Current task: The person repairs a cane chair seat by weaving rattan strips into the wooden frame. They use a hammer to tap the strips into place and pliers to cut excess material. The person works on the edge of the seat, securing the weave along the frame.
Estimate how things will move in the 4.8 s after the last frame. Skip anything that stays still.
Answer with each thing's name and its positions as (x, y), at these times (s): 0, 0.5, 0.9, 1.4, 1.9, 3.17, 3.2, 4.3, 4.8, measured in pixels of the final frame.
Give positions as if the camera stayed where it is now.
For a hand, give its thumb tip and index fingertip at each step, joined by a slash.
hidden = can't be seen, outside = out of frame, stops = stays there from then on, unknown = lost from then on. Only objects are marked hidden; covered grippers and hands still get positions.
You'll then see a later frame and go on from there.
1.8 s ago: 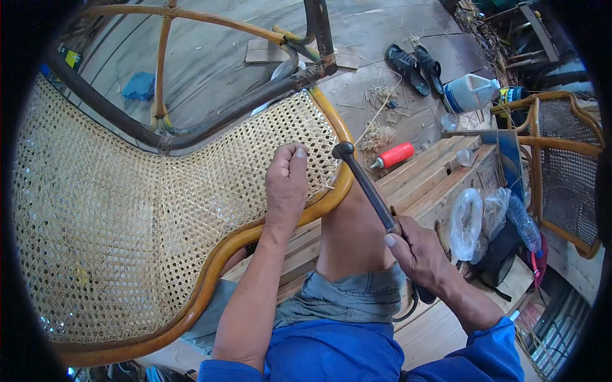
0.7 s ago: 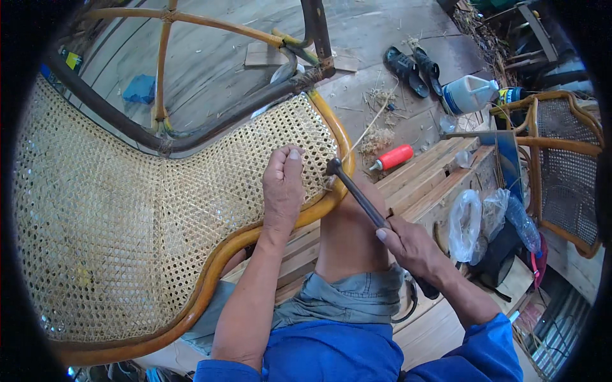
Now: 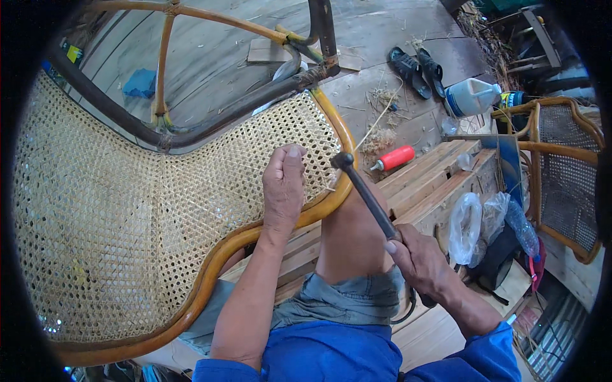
dark metal hammer: (378, 212) (382, 215) (409, 206) (378, 209) (374, 219) (436, 271) (436, 270) (420, 293) (392, 307)
knife with black wrapped handle: hidden hidden hidden hidden hidden hidden hidden (381, 334) (413, 325)
left hand: (294, 149)/(306, 157) (327, 163)/(308, 159) (334, 180)/(306, 166) (305, 171)/(301, 162) (292, 162)/(292, 161) (240, 172)/(250, 172) (239, 172)/(249, 174) (287, 207)/(289, 213) (318, 243)/(313, 257)
right hand: (387, 244)/(394, 237) (393, 237)/(400, 238) (402, 244)/(410, 233) (382, 236)/(389, 228) (377, 238)/(387, 234) (423, 282)/(429, 276) (422, 281)/(427, 275) (410, 309)/(415, 307) (383, 322)/(388, 318)

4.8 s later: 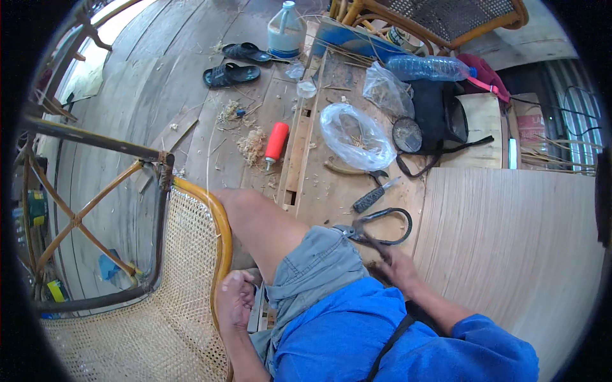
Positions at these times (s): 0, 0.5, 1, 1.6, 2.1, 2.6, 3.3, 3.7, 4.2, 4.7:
dark metal hammer: (377, 246) (418, 214) (330, 237) (291, 208) (289, 221) (281, 219) (276, 223) (254, 240) (244, 236) (224, 225)
knife with black wrapped handle: (385, 257) (387, 223) (239, 278) (202, 268) (211, 271) (213, 270) (214, 265) (213, 266) (215, 265) (212, 273)
left hand: (237, 271)/(247, 280) (355, 287)/(361, 297) (269, 271)/(282, 243) (223, 276)/(220, 285) (226, 278)/(224, 279) (230, 271)/(235, 283) (230, 269)/(232, 283) (231, 269)/(233, 285) (232, 266)/(231, 283) (229, 275)/(229, 289)
right hand: (381, 264)/(384, 257) (398, 220)/(410, 188) (310, 266)/(313, 255) (289, 236)/(293, 229) (288, 244)/(292, 239) (284, 246)/(288, 240) (280, 249)/(282, 240) (273, 266)/(261, 238) (267, 255)/(245, 229) (242, 244)/(234, 225)

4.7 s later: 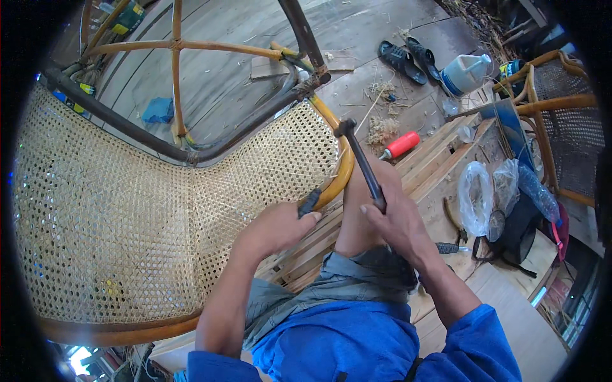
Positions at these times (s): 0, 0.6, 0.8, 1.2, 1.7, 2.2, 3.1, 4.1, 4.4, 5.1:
dark metal hammer: (367, 174) (324, 151) (398, 178) (490, 236) (421, 228) (369, 218) (369, 207) (360, 216) stops
knife with black wrapped handle: (309, 202) (286, 216) (337, 229) (435, 274) hidden hidden hidden hidden hidden hidden
left hand: (316, 217)/(293, 227) (295, 231)/(297, 242) (345, 243)/(332, 228) (429, 261)/(415, 256) (337, 169)/(305, 168) (301, 195)/(287, 192) (262, 190)/(268, 193) (258, 192)/(264, 197) stops
right hand: (369, 203)/(376, 182) (343, 177)/(346, 169) (400, 196)/(399, 175) (481, 252)/(485, 250) (414, 251)/(413, 233) (371, 241)/(380, 216) (367, 237)/(375, 213) (367, 240)/(374, 221) (365, 240)/(373, 219) (364, 243)/(371, 225)

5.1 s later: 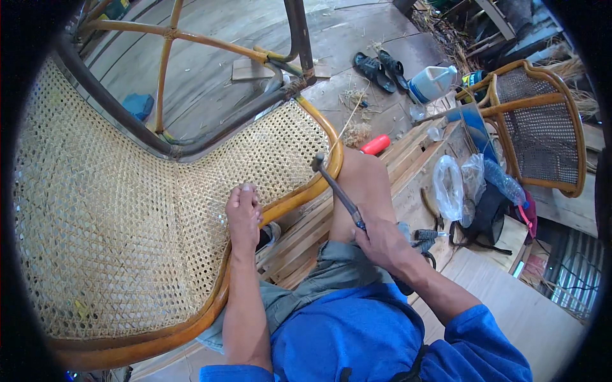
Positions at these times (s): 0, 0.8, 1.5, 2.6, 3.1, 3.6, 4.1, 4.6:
dark metal hammer: (349, 205) (343, 210) (360, 185) hidden hidden hidden hidden hidden
bunch of small rattan pegs: hidden hidden hidden (306, 215) (329, 204) hidden hidden hidden
left hand: (247, 185)/(253, 188) (247, 185)/(253, 190) (246, 187)/(251, 191) (254, 188)/(311, 177) (297, 177)/(328, 176) (329, 129)/(329, 132) (332, 146)/(328, 146) (332, 146)/(327, 143)
right hand: (357, 228)/(361, 212) (353, 234)/(357, 221) (365, 211)/(369, 197) (347, 220)/(344, 210) (343, 191)/(338, 190) (373, 148)/(369, 141) (346, 150)/(343, 144) (350, 148)/(348, 142)

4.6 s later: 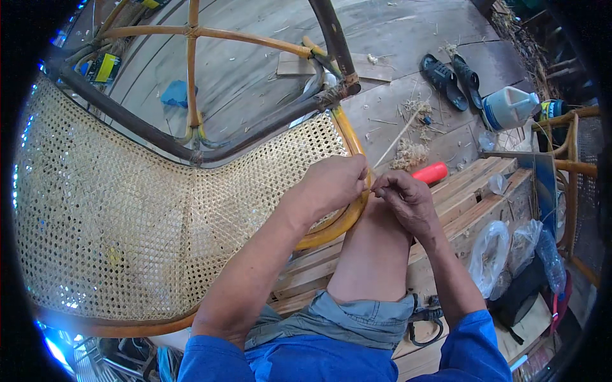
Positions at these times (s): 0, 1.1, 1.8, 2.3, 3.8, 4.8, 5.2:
long thin rattan strip: (393, 144) (371, 109) (407, 126) (414, 137) (390, 112) (377, 109) (378, 110)
left hand: (358, 184)/(355, 178) (350, 171)/(347, 175) (377, 163)/(375, 162) (382, 162)/(382, 161) (356, 177)/(353, 174) stops
right hand: (378, 192)/(378, 185) (353, 189)/(353, 188) (360, 197)/(349, 188) (372, 198)/(357, 189) (398, 329)/(408, 321) (400, 213)/(417, 212) (395, 203)/(413, 208)

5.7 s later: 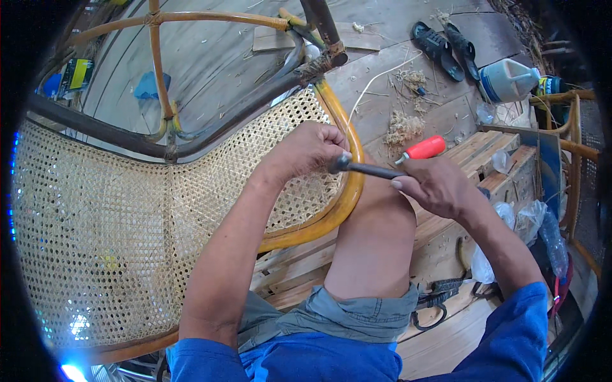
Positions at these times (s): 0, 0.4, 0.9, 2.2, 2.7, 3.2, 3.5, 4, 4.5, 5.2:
dark metal hammer: (384, 173) (390, 180) (427, 303) hidden hidden hidden hidden hidden hidden hidden
long thin rattan strip: (370, 83) (373, 81) (380, 91) (380, 91) (382, 99) (370, 77) (362, 73) (361, 74) (388, 91) (391, 92)
left hand: (349, 159)/(345, 158) (349, 156)/(346, 157) (247, 143)/(319, 140) (369, 185)/(369, 175) (354, 146)/(353, 144) (338, 147)/(340, 145) (339, 148)/(340, 149) (341, 144)/(338, 147) (357, 132)/(357, 134) (360, 138)/(360, 139)
right hand: (395, 185)/(414, 181) (400, 190)/(419, 187) (441, 287)/(444, 283) (382, 175)/(377, 169) (372, 162)/(369, 155) (353, 163)/(347, 160) (351, 164)/(345, 165) (345, 163)/(334, 156) (357, 169)/(340, 163) (362, 177)/(354, 170)

